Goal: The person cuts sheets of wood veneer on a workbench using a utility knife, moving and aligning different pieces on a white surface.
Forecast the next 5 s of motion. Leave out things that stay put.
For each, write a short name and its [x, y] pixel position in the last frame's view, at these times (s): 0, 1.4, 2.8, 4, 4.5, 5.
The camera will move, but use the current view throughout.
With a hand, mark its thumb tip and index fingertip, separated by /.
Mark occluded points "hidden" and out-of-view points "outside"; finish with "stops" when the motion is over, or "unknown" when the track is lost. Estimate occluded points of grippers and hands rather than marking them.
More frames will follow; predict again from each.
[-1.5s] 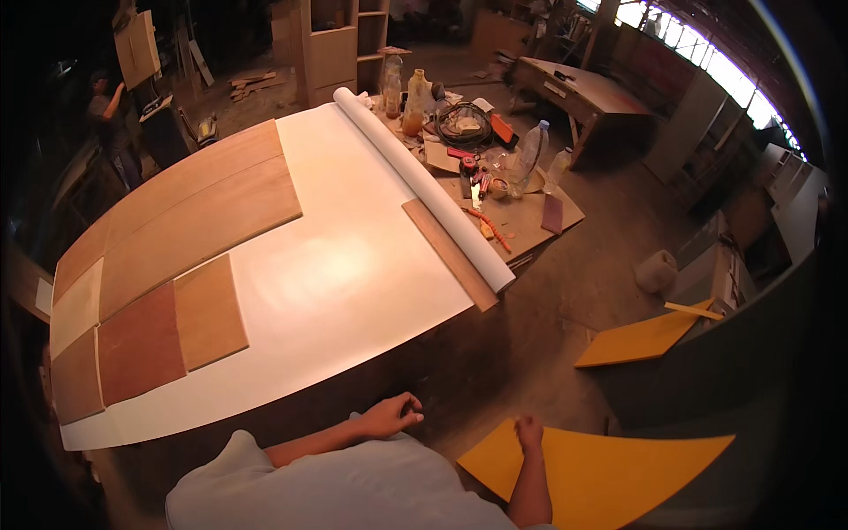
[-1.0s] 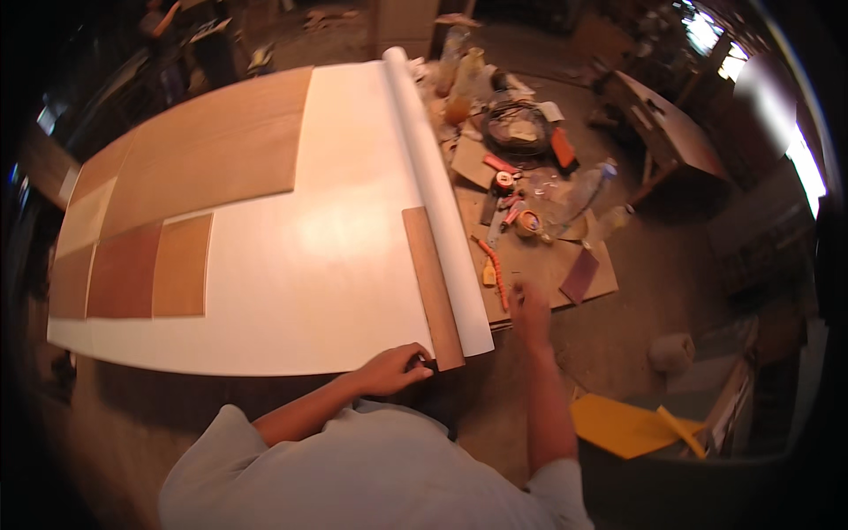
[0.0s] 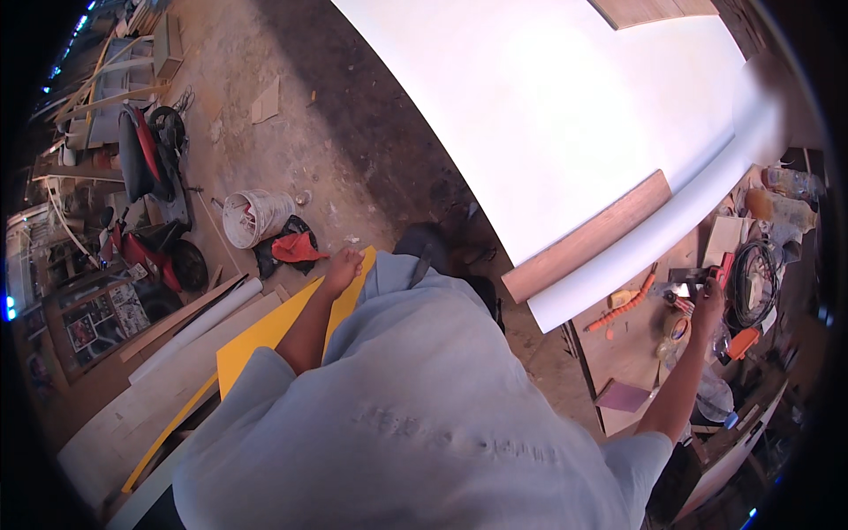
red utility knife: [722, 273] [370, 7] outside outside outside outside
left hand: [362, 254]/[360, 259] [364, 61]/[372, 72] outside outside outside outside
right hand: [703, 287]/[708, 278] [377, 13]/[373, 23] outside outside outside outside

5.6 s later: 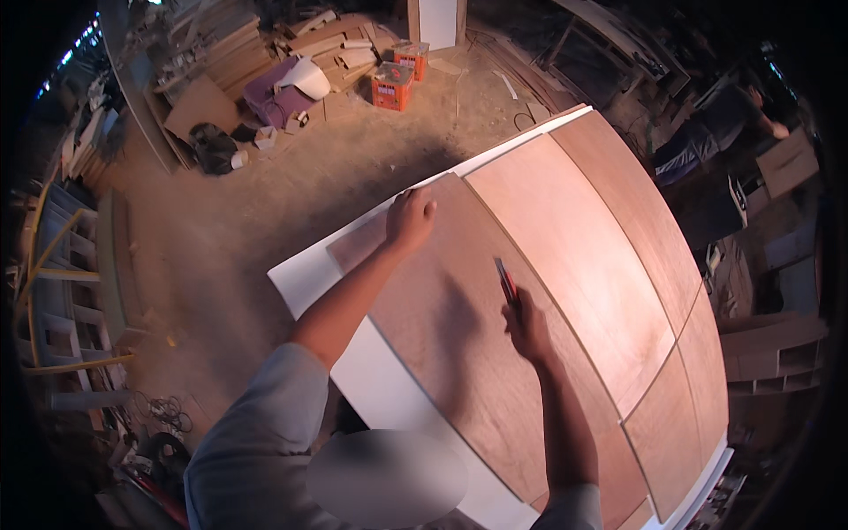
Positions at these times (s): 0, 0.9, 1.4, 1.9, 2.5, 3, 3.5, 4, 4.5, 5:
red utility knife: [509, 288] [468, 184] [469, 186] [468, 185] [480, 195] [521, 252] [560, 309] [600, 372] [614, 401] [620, 418]
left hand: [432, 203]/[427, 190] [445, 176]/[443, 178] [444, 176]/[442, 177] [447, 175]/[444, 178] [447, 173]/[442, 178] [444, 170]/[438, 165] [500, 367]/[497, 345] [485, 359]/[487, 342] [564, 471]/[572, 447] [563, 468]/[572, 446]
right hand: [506, 305]/[512, 289] [472, 200]/[481, 193] [472, 203]/[483, 193] [477, 201]/[481, 194] [490, 210]/[495, 205] [533, 265]/[537, 263] [570, 324]/[574, 317] [606, 385]/[609, 379] [620, 411]/[621, 405] [627, 428]/[626, 420]

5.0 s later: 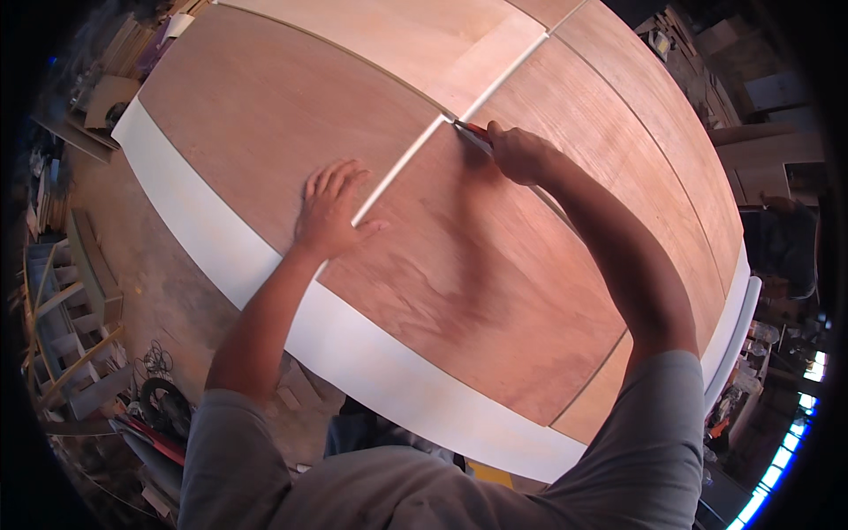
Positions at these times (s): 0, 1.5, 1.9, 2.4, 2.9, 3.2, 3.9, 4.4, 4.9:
red utility knife: [478, 132] [641, 307] [658, 334] [672, 359] [681, 378] [684, 384] [665, 404] [649, 368] [650, 360]
left hand: [381, 220]/[367, 171] [610, 369]/[617, 346] [607, 368]/[617, 346] [601, 366]/[615, 346] [600, 365]/[615, 346] [600, 365]/[616, 346] [597, 370]/[609, 348] [605, 364]/[615, 341] [581, 404]/[603, 369]
right hand: [501, 149]/[500, 141] [652, 321]/[651, 312] [667, 345]/[667, 339] [677, 369]/[680, 364] [686, 387]/[689, 383] [688, 392]/[691, 390] [660, 414]/[664, 410] [643, 374]/[640, 373] [646, 364]/[644, 367]

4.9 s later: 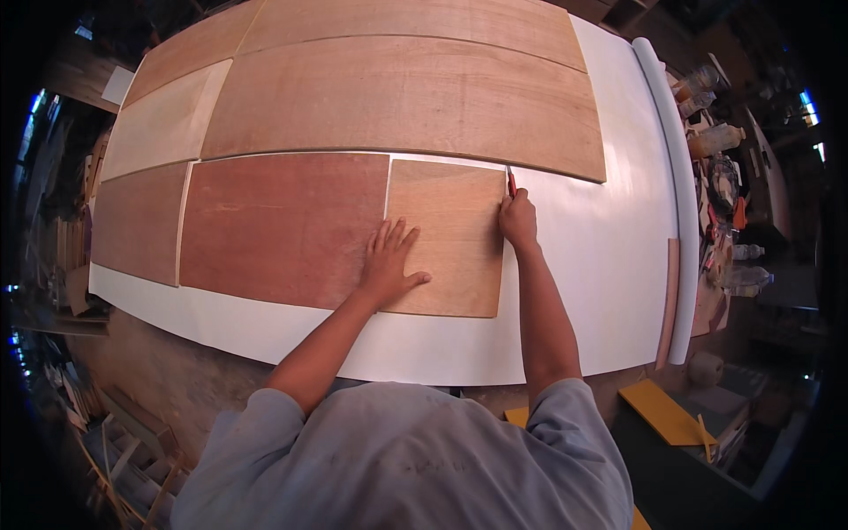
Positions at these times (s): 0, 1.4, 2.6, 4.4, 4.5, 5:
red utility knife: [511, 187] [511, 196] [500, 324] [175, 314] [157, 295] [104, 260]
right hand: [507, 193]/[516, 198] [505, 212]/[515, 212] [493, 341]/[503, 341] [178, 320]/[183, 313] [159, 300]/[164, 294] [106, 264]/[108, 258]

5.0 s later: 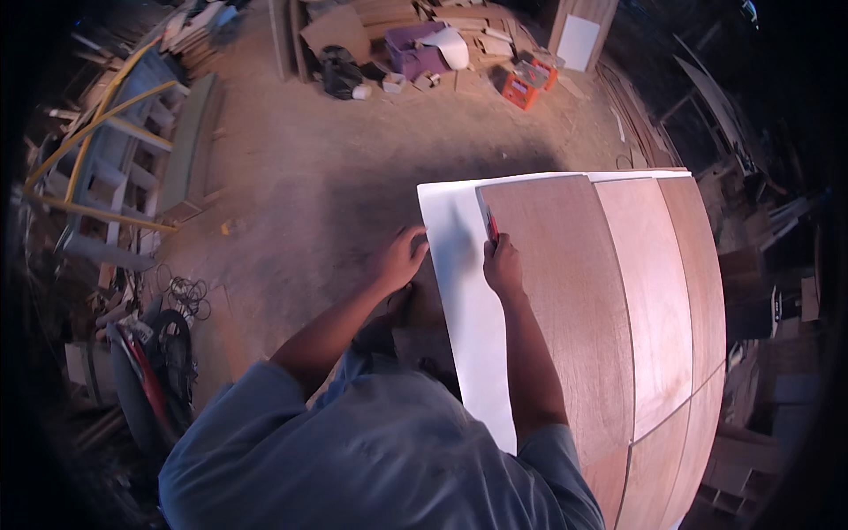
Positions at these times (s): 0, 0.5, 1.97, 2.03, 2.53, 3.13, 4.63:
red utility knife: [493, 229] [488, 214] [503, 261] [503, 270] [523, 348] [540, 429] [545, 514]
left hand: [426, 246]/[423, 230] [475, 199]/[472, 197] [469, 176]/[462, 169] [457, 165]/[449, 156] [339, 369]/[331, 363] [318, 473]/[316, 468] outside
right hand: [490, 242]/[499, 242] [489, 227]/[497, 227] [501, 278]/[510, 276] [502, 288]/[512, 284] [520, 368]/[530, 361] [536, 443]/[546, 440] [543, 522]/[550, 512]

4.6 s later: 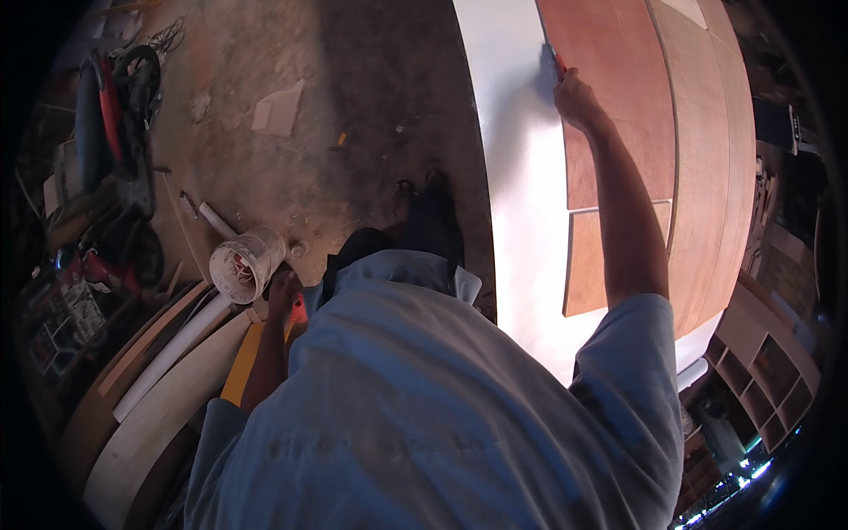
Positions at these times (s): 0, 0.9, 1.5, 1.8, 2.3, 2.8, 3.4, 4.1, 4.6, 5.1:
red utility knife: [559, 66] [569, 233] [563, 300] [564, 313] [561, 321] [556, 325] [546, 318] [540, 316] [537, 317] [552, 338]
left hand: [293, 271]/[298, 274] [328, 279]/[323, 271] [334, 290]/[332, 282] [335, 295]/[331, 288] [338, 289]/[333, 282] [487, 283]/[500, 268] [561, 256]/[571, 258] [560, 255]/[568, 258] [560, 257]/[569, 259] [562, 225]/[585, 209]
right hand: [561, 81]/[568, 76] [563, 252]/[572, 252] [559, 317]/[567, 314] [559, 327]/[565, 325] [558, 336]/[564, 334] [544, 330]/[544, 330] [531, 321]/[533, 324] [526, 321]/[526, 322] [522, 320]/[522, 322] [539, 332]/[541, 334]

